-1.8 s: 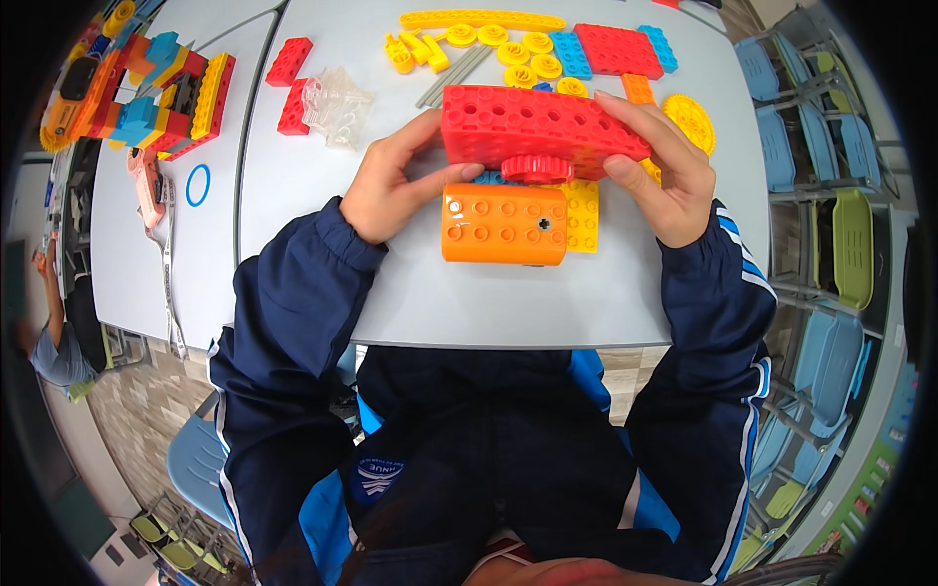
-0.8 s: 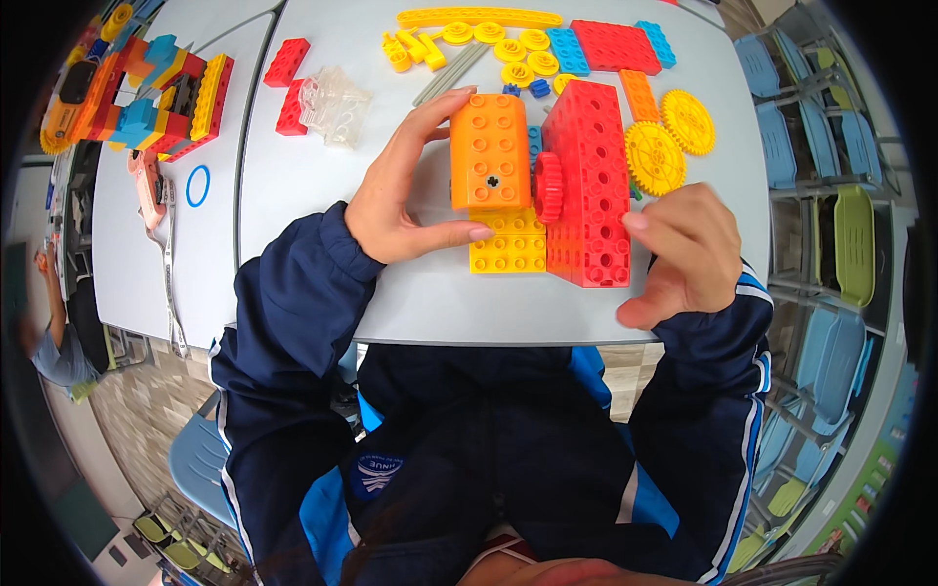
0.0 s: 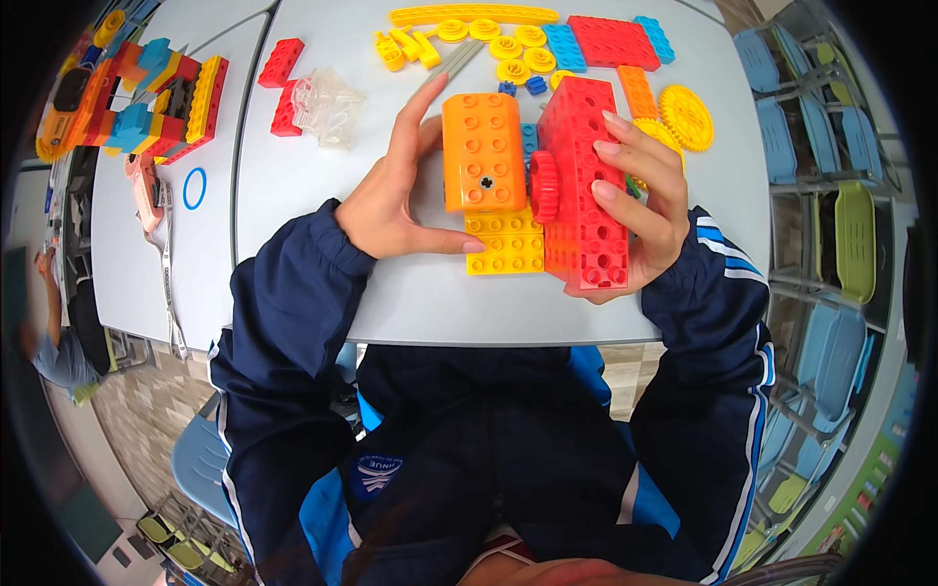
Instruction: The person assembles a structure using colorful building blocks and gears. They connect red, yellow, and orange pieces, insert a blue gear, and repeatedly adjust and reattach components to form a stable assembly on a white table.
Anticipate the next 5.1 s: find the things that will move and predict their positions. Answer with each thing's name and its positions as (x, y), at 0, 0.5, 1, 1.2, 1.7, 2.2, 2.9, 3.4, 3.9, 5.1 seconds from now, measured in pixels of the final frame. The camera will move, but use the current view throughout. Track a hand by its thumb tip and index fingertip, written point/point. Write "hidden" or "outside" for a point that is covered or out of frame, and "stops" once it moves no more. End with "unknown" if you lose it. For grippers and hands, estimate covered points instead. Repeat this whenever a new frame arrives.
block assembly with red wall and orange motor: (536, 188) (546, 149) (534, 144) (536, 135) (535, 138) (532, 140) (523, 149) (524, 152) (531, 157) (543, 191)
red gear: (544, 186) (543, 125) (525, 104) (525, 97) (525, 100) (521, 111) (530, 148) (530, 151) (534, 154) (573, 174)
left hand: (483, 240)/(458, 87) (483, 189)/(449, 85) (447, 133)/(451, 95) (447, 128)/(451, 97) (449, 132)/(453, 95) (461, 166)/(438, 95) (480, 228)/(423, 129) (474, 242)/(426, 122) (445, 180)/(439, 75) (482, 290)/(460, 118)
right hand: (558, 275)/(592, 192) (608, 200)/(617, 69) (574, 240)/(595, 70) (576, 226)/(604, 65) (580, 229)/(607, 65) (566, 237)/(588, 92) (589, 204)/(611, 133) (597, 203)/(610, 137) (605, 193)/(608, 114) (640, 159)/(630, 94)

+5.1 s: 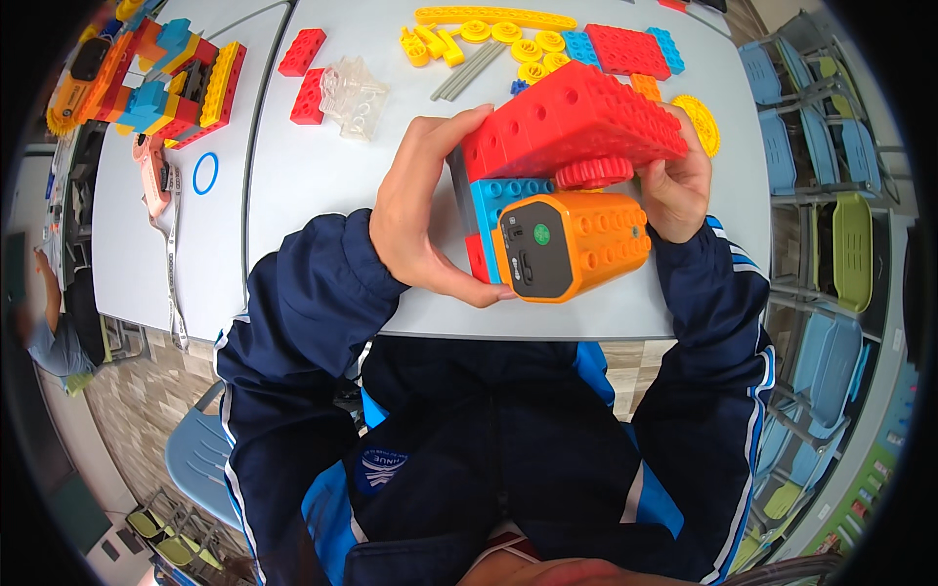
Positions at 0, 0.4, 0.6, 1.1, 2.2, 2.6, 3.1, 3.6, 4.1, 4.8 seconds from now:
block assembly with red wall and orange motor: (564, 188) (573, 188) (577, 218) (591, 246) (599, 254) (598, 255) (598, 252) (592, 224) (558, 140) (544, 149)
red gear: (594, 173) (609, 167) (601, 186) (600, 205) hidden hidden hidden (599, 188) (577, 172) (542, 150)
blue axle with small blue gear: hidden hidden (524, 123) (500, 174) (510, 181) (509, 182) (508, 180) (511, 155) hidden hidden
left hand: (502, 282)/(493, 112) (519, 313)/(515, 125) (522, 285)/(509, 146) (525, 292)/(544, 164) (522, 301)/(550, 176) (525, 300)/(551, 178) (522, 299)/(551, 176) (522, 262)/(538, 160) (471, 177)/(465, 97) (419, 104)/(472, 103)
right hand: (655, 162)/(645, 101) (648, 134)/(624, 95) (618, 144)/(595, 99) (573, 157)/(544, 127) (566, 151)/(537, 131) (566, 136)/(530, 125) (562, 152)/(535, 128) (596, 144)/(557, 111) (639, 123)/(641, 86) (579, 218)/(658, 171)

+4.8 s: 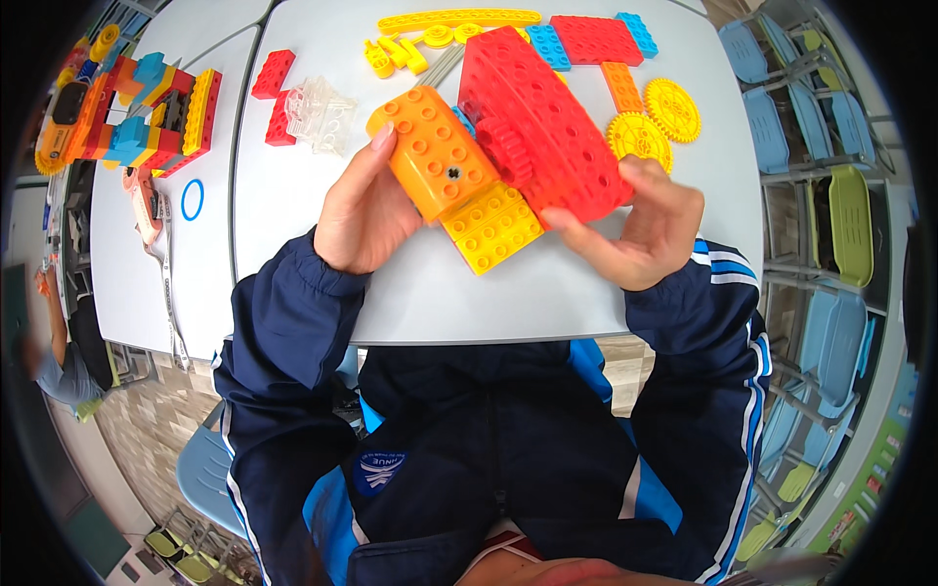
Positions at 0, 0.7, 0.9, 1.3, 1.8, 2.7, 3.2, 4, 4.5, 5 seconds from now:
block assembly with red wall and orange motor: (506, 149) (508, 199) (509, 198) (508, 193) (510, 190) (508, 190) (508, 190) (528, 194) (521, 197) (516, 199)
red gear: (506, 151) (506, 199) (507, 198) (508, 195) (512, 193) (510, 193) (510, 193) (508, 201) stops
blue axle with small blue gear: hidden (597, 197) (595, 196) (594, 192) (596, 190) (592, 179) (592, 179) (590, 181) (607, 173) (593, 150)
left hand: (377, 119)/(436, 109) (420, 170)/(432, 118) (426, 168)/(438, 120) (437, 164)/(447, 122) (444, 164)/(440, 109) (394, 109)/(395, 86) (428, 100)/(417, 73) (499, 229)/(502, 163) (491, 225)/(499, 171) (497, 224)/(503, 173)
right hand: (548, 216)/(620, 162) (508, 307)/(579, 266) (512, 306)/(580, 264) (520, 298)/(558, 252) (516, 294)/(571, 261) (619, 115)/(615, 114) (586, 166)/(579, 131) (578, 200)/(570, 171) (603, 177)/(593, 157) (594, 158)/(584, 140)

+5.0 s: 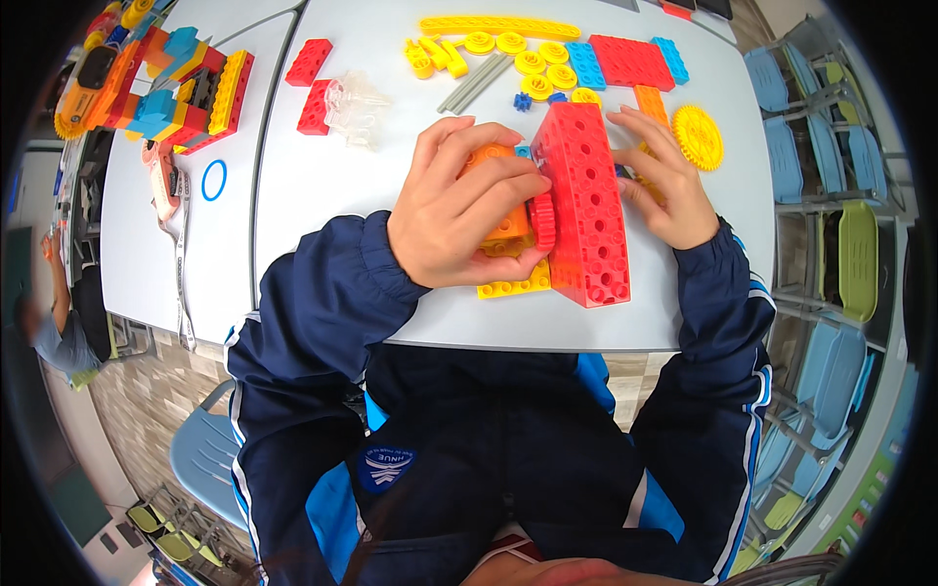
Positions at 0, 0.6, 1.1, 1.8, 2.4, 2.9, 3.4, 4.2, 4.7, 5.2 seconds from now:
red gear: (542, 218) (560, 227) (557, 256) (507, 246) (524, 250) (525, 250) (532, 250) (539, 252) (545, 217) (543, 215)
long gray axle: hidden (489, 80) (554, 37) (650, 195) (599, 203) (559, 210) (656, 202) (567, 216) hidden hidden
left hand: (526, 236)/(540, 187) (537, 234)/(558, 199) (541, 262)/(552, 227) (498, 277)/(505, 207) (505, 272)/(526, 210) (507, 270)/(525, 208) (514, 276)/(533, 215) (520, 282)/(544, 216) (521, 241)/(542, 181) (515, 235)/(542, 189)
right hand: (622, 179)/(614, 161) (524, 70)/(514, 63) (591, 43)/(586, 27) (661, 196)/(659, 186) (641, 206)/(631, 200) (621, 211)/(610, 196) (655, 200)/(646, 199) (633, 223)/(628, 211) (627, 223)/(623, 209) (621, 222)/(617, 212)

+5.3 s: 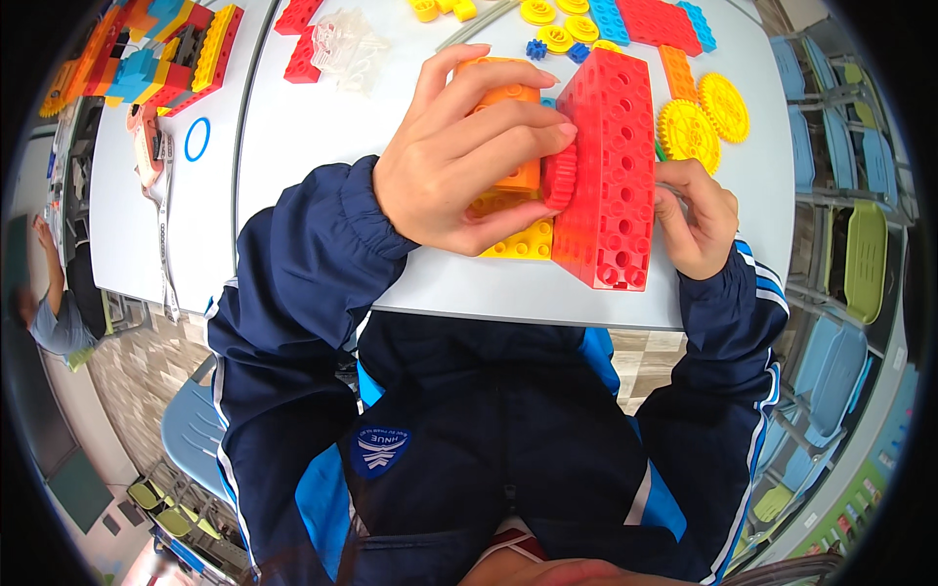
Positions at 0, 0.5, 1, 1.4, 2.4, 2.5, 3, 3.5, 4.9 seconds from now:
block assembly with red wall and orange motor: (580, 171) (584, 175) (579, 171) (588, 170) (602, 159) (601, 159) (606, 155) (602, 155) (610, 160)
red gear: (560, 171) (571, 179) (566, 171) (574, 175) (599, 157) (599, 157) (603, 155) (604, 155) (603, 114)
left hand: (527, 192)/(565, 138) (542, 198)/(566, 144) (542, 207)/(573, 134) (533, 195)/(569, 149) (534, 221)/(571, 116) (536, 219)/(569, 113) (540, 215)/(577, 100) (538, 224)/(559, 68) (527, 99)/(521, 67)
right hand: (643, 185)/(640, 173) (639, 179)/(638, 179) (637, 182)/(634, 176) (669, 192)/(641, 164) (672, 147)/(670, 123) (674, 148)/(674, 121) (675, 140)/(671, 126) (693, 127)/(667, 150) (699, 137)/(677, 143)

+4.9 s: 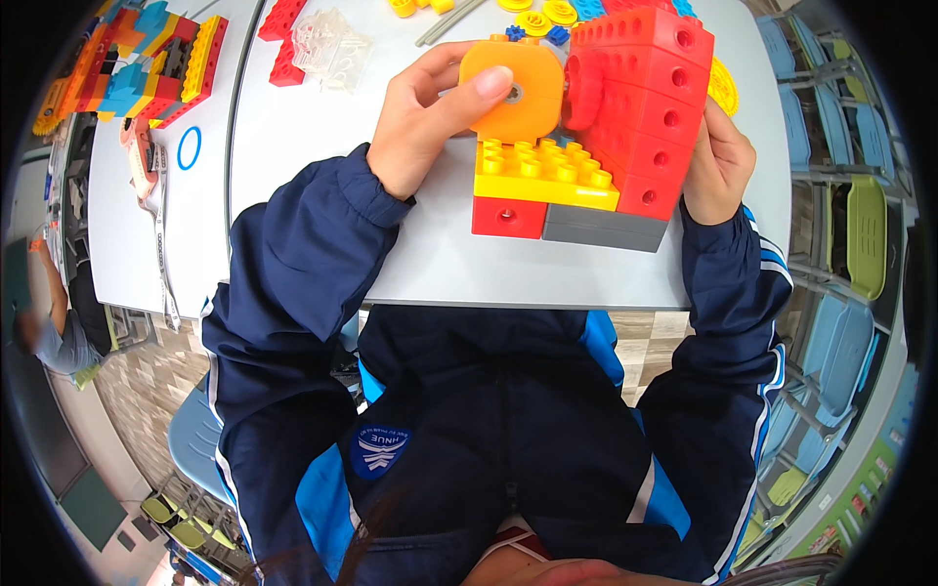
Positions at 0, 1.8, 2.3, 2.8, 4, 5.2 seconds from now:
red gear: (582, 91) (582, 95) (582, 94) (584, 97) (597, 127) (583, 131)
left hand: (501, 80)/(498, 53) (501, 88)/(499, 47) (502, 89)/(498, 47) (503, 91)/(500, 47) (526, 161)/(494, 36) (522, 177)/(490, 43)
right hand: (682, 106)/(662, 116) (670, 119)/(666, 117) (667, 122)/(673, 112) (671, 121)/(667, 124) (675, 136)/(673, 128) (654, 127)/(660, 112)

